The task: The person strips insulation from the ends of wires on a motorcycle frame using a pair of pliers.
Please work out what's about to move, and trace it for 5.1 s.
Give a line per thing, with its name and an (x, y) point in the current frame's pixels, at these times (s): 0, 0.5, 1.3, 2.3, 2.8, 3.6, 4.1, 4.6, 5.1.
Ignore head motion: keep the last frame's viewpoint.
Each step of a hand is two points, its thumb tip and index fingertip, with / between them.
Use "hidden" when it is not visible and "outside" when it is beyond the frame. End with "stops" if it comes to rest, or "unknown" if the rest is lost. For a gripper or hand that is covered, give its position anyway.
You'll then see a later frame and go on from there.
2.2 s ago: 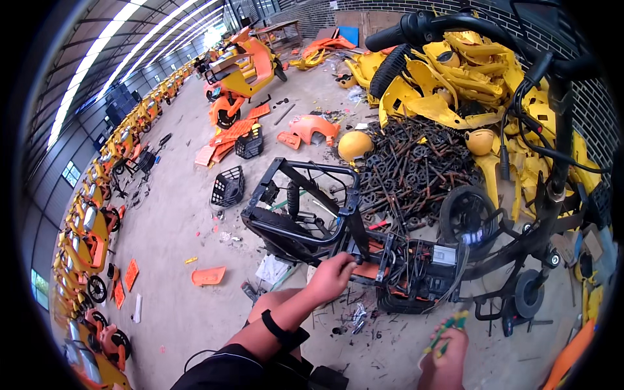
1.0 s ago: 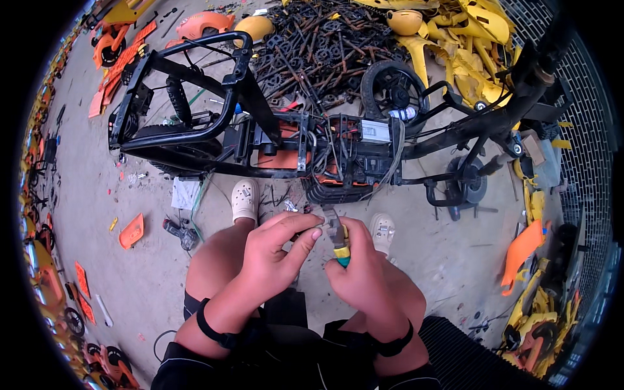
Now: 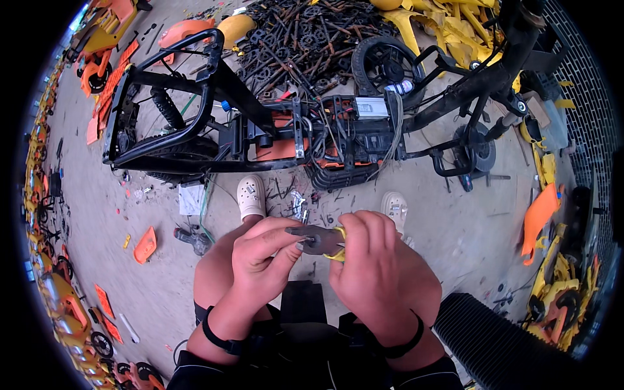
pliers with yellow and green handles: (333, 244) (338, 249) (380, 254) (346, 234) stops
short thin piece of wire: (306, 241) (308, 247) hidden (333, 215) (331, 213) stops
left hand: (303, 244)/(305, 233) (309, 246)/(306, 238) (282, 247)/(284, 245) (329, 224)/(326, 218) (329, 223)/(324, 218) (328, 220)/(326, 217) (326, 223)/(323, 218) (326, 223)/(320, 222) (323, 225)/(319, 223)
right hand: (344, 254)/(343, 216) (348, 257)/(347, 232) (373, 266)/(368, 251) (335, 257)/(329, 226) (331, 254)/(325, 226) (339, 248)/(334, 225) (333, 252)/(325, 226) (330, 253)/(321, 225) (317, 245)/(318, 227)

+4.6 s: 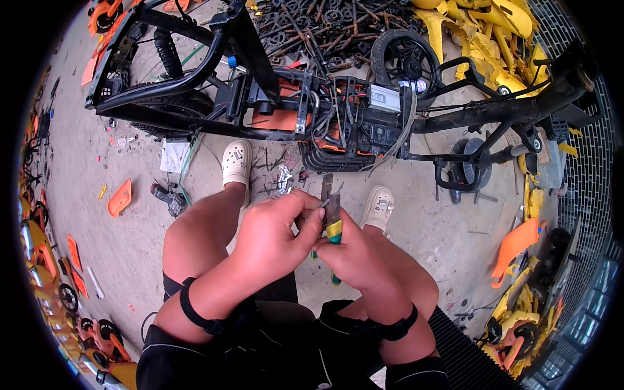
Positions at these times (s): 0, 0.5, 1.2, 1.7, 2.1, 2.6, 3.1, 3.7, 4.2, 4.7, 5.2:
pliers with yellow and green handles: (331, 224) (334, 225) (335, 226) (334, 224) (338, 225) (335, 224) (361, 214) (335, 231) stops
left hand: (322, 215)/(316, 212) (319, 217)/(315, 214) (319, 218)/(317, 214) (317, 216)/(316, 207) (322, 218)/(321, 209) (324, 219)/(320, 211) (314, 225)/(312, 223) (316, 224)/(316, 216) stops
right hand: (316, 245)/(311, 212) (305, 234)/(308, 214) (309, 229)/(310, 214) (308, 226)/(311, 211) (327, 234)/(322, 206) (318, 229)/(318, 210) (350, 227)/(346, 205) (323, 242)/(322, 212) (329, 243)/(324, 214) (332, 240)/(331, 212) (331, 239)/(332, 214)

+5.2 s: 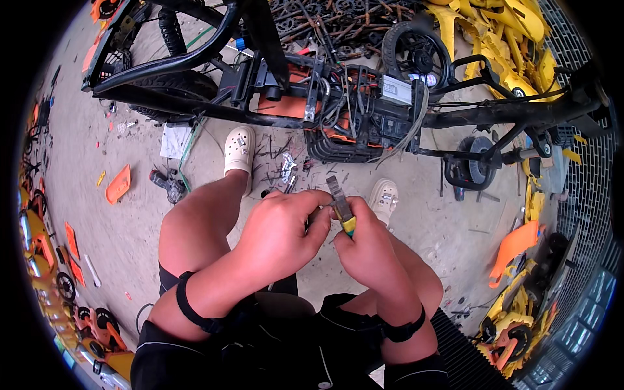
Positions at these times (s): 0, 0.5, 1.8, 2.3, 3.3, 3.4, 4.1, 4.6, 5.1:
pliers with yellow and green handles: (347, 222) (348, 221) (417, 217) (356, 233) (342, 232) (342, 232) (345, 232) (350, 229) (354, 230)
short thin piece of wire: hidden hidden hidden (318, 196) (336, 216) (336, 216) hidden hidden hidden
left hand: (328, 214)/(327, 205) (326, 210)/(326, 205) (304, 204)/(303, 208) (311, 200)/(311, 199) (331, 226)/(328, 221) (332, 226)/(328, 221) (330, 225)/(331, 217) (330, 225)/(334, 213) (331, 222)/(336, 213)
right hand: (339, 233)/(341, 207) (330, 227)/(344, 209) (395, 207)/(401, 203) (351, 237)/(349, 221) (334, 243)/(332, 220) (333, 243)/(332, 220) (336, 241)/(338, 221) (328, 227)/(340, 218) (329, 224)/(337, 216)

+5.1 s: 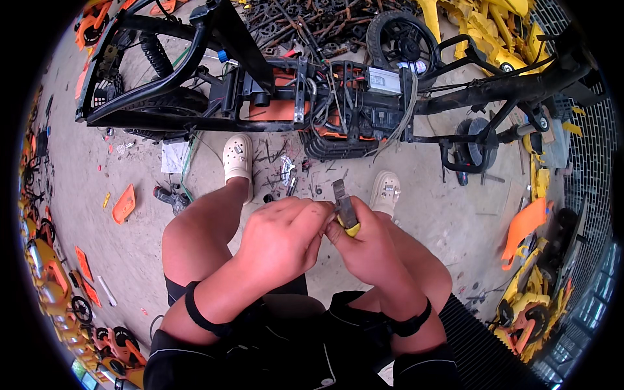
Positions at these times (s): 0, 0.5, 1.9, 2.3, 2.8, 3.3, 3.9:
left hand: (324, 220)/(327, 211) (319, 222)/(328, 211) (325, 212)/(326, 201) (326, 210)/(324, 200) (325, 211)/(322, 203) (319, 219)/(316, 216) (319, 228)/(319, 222)
right hand: (324, 221)/(332, 213) (325, 221)/(332, 215) (324, 223)/(326, 200) (325, 223)/(330, 199) (325, 220)/(335, 205) (319, 221)/(332, 211) (318, 223)/(332, 217)

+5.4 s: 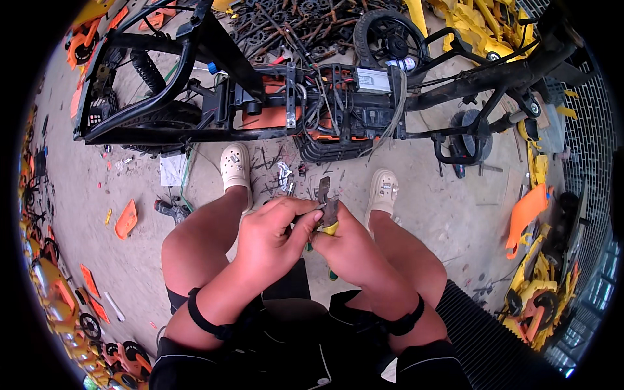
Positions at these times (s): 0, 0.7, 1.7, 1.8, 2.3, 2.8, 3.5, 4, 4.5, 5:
pliers with yellow and green handles: (328, 225) (332, 224) (329, 219) (328, 218) (334, 207) (325, 196) (362, 216) (384, 227) (361, 238) (376, 210)
left hand: (317, 216)/(314, 209) (319, 217)/(316, 213) (313, 212)/(309, 207) (314, 210)/(309, 205) (320, 199)/(316, 193) (314, 190)/(308, 187) (344, 209)/(335, 207) (350, 201)/(347, 197) (373, 209)/(370, 200) (383, 180)/(383, 166)
right hand: (310, 232)/(310, 213) (312, 224)/(316, 207) (305, 212)/(309, 204) (305, 211)/(310, 203) (310, 199)/(313, 192) (303, 187)/(307, 181) (346, 204)/(349, 199) (368, 223)/(367, 204) (345, 248)/(331, 221) (355, 240)/(344, 209)

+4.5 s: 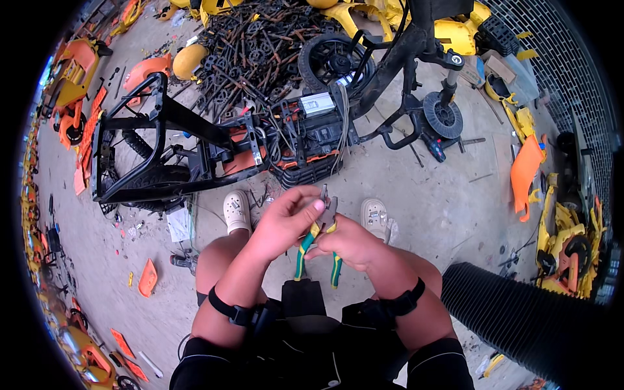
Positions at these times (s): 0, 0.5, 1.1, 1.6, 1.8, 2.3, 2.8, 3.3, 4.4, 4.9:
pliers with yellow and green handles: (323, 232) (326, 204) (326, 202) (321, 203) (319, 204) (319, 203) (321, 200) stops
left hand: (320, 203)/(321, 198) (316, 177)/(318, 166) (305, 186)/(309, 188) (302, 185)/(304, 189) (303, 187)/(301, 191) (306, 187)/(299, 189) (308, 184)/(300, 186) (304, 189)/(299, 183) stops
right hand: (312, 244)/(298, 225) (318, 234)/(303, 212) (319, 225)/(315, 201) (315, 226)/(310, 203) (314, 226)/(307, 207) (309, 224)/(306, 204) (311, 220)/(306, 200) (303, 213)/(302, 195) (304, 205)/(306, 191) (302, 205)/(303, 193)

